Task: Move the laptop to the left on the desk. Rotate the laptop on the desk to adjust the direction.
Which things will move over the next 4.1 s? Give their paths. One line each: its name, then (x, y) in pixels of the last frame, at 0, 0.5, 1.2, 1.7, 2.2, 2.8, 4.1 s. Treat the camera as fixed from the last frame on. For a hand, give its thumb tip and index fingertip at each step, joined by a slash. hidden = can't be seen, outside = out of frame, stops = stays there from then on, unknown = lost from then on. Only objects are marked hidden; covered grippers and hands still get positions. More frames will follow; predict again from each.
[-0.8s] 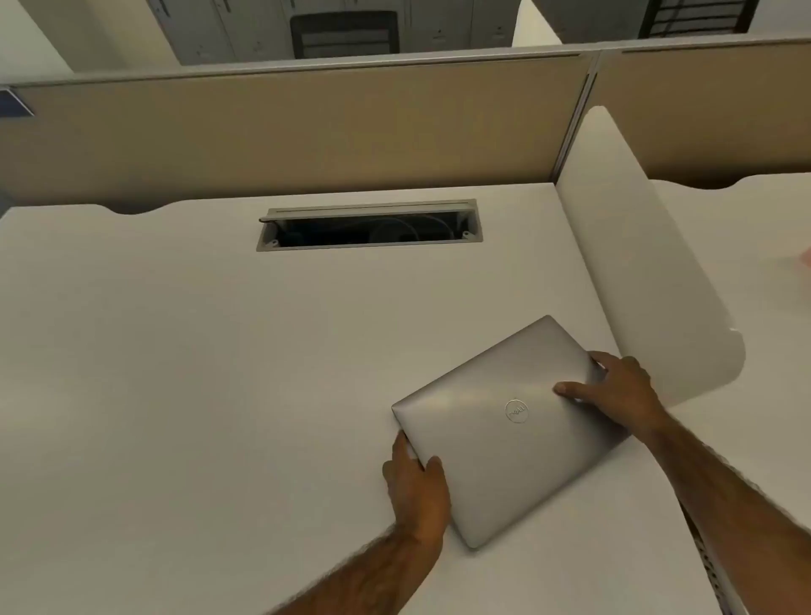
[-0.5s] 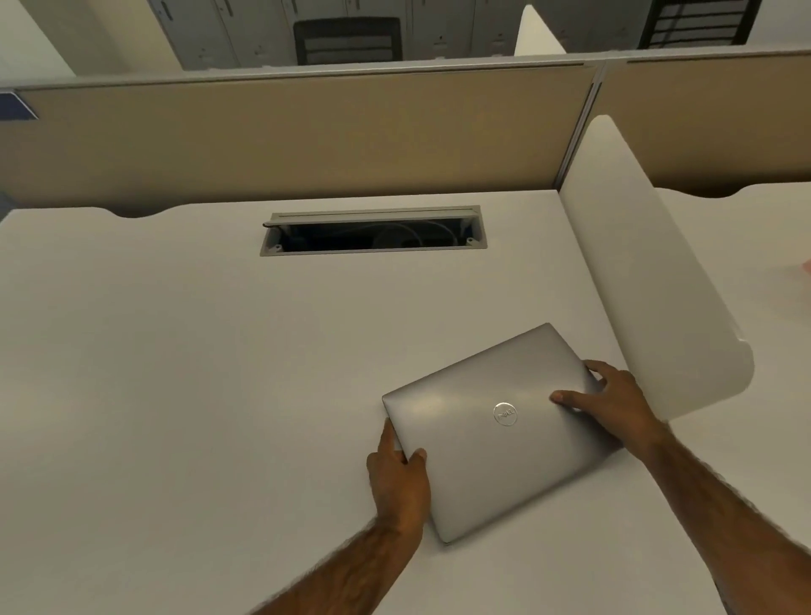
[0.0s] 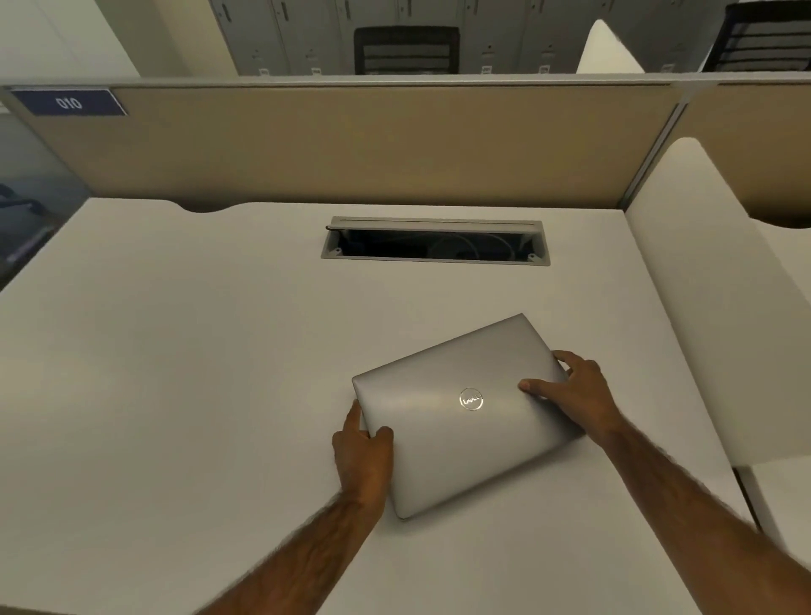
silver Dell laptop: (468, 411) (348, 371) (327, 370) (327, 370) (330, 370) (328, 371) (320, 373)
left hand: (382, 436)/(361, 396) (267, 397)/(253, 369) (246, 387)/(232, 374) (251, 377)/(225, 377) (315, 331)/(308, 319) (325, 329)/(316, 318) (285, 363)/(269, 353)
right hand: (518, 387)/(545, 360) (398, 346)/(428, 323) (374, 342)/(406, 318) (380, 336)/(410, 319) (355, 393)/(402, 404) (336, 392)/(383, 388) (334, 364)/(374, 339)

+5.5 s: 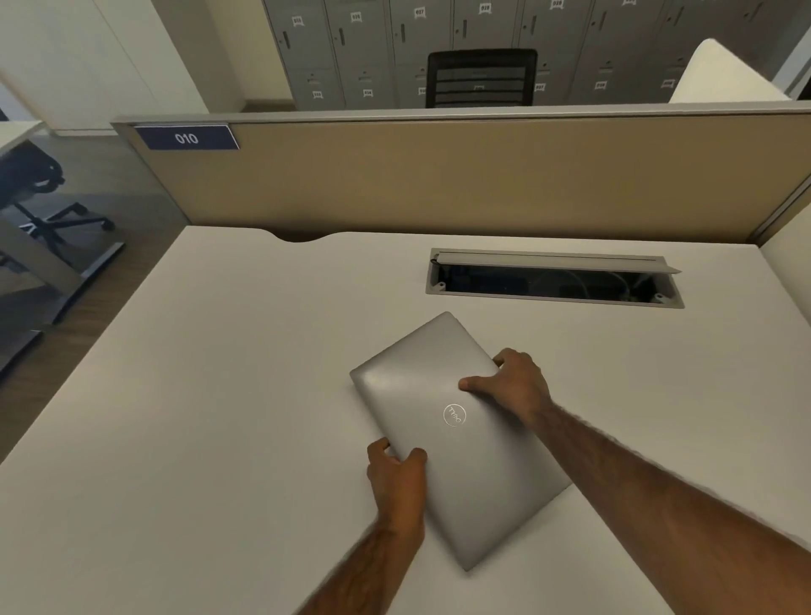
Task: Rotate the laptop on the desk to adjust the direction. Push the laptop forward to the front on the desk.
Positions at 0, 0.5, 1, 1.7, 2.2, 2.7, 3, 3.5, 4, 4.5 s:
silver Dell laptop: (457, 429) (458, 443) (456, 444) (464, 443) (465, 442) (480, 432) (494, 422) (497, 424) stops
left hand: (419, 455)/(401, 442) (445, 493)/(420, 479) (440, 497)/(426, 482) (383, 401)/(371, 384) (393, 388)/(388, 381) (402, 396)/(390, 387) (412, 404)/(396, 392) (418, 407)/(396, 393) (423, 422)/(406, 409) (437, 422)/(404, 385)
right hand: (456, 382)/(490, 371) (444, 398)/(471, 375) (447, 396)/(470, 370) (535, 479)/(565, 467) (523, 478)/(543, 469) (546, 447)/(568, 430) (560, 416)/(579, 400) (560, 409)/(575, 404) (563, 421)/(582, 410) (561, 427)/(591, 402)

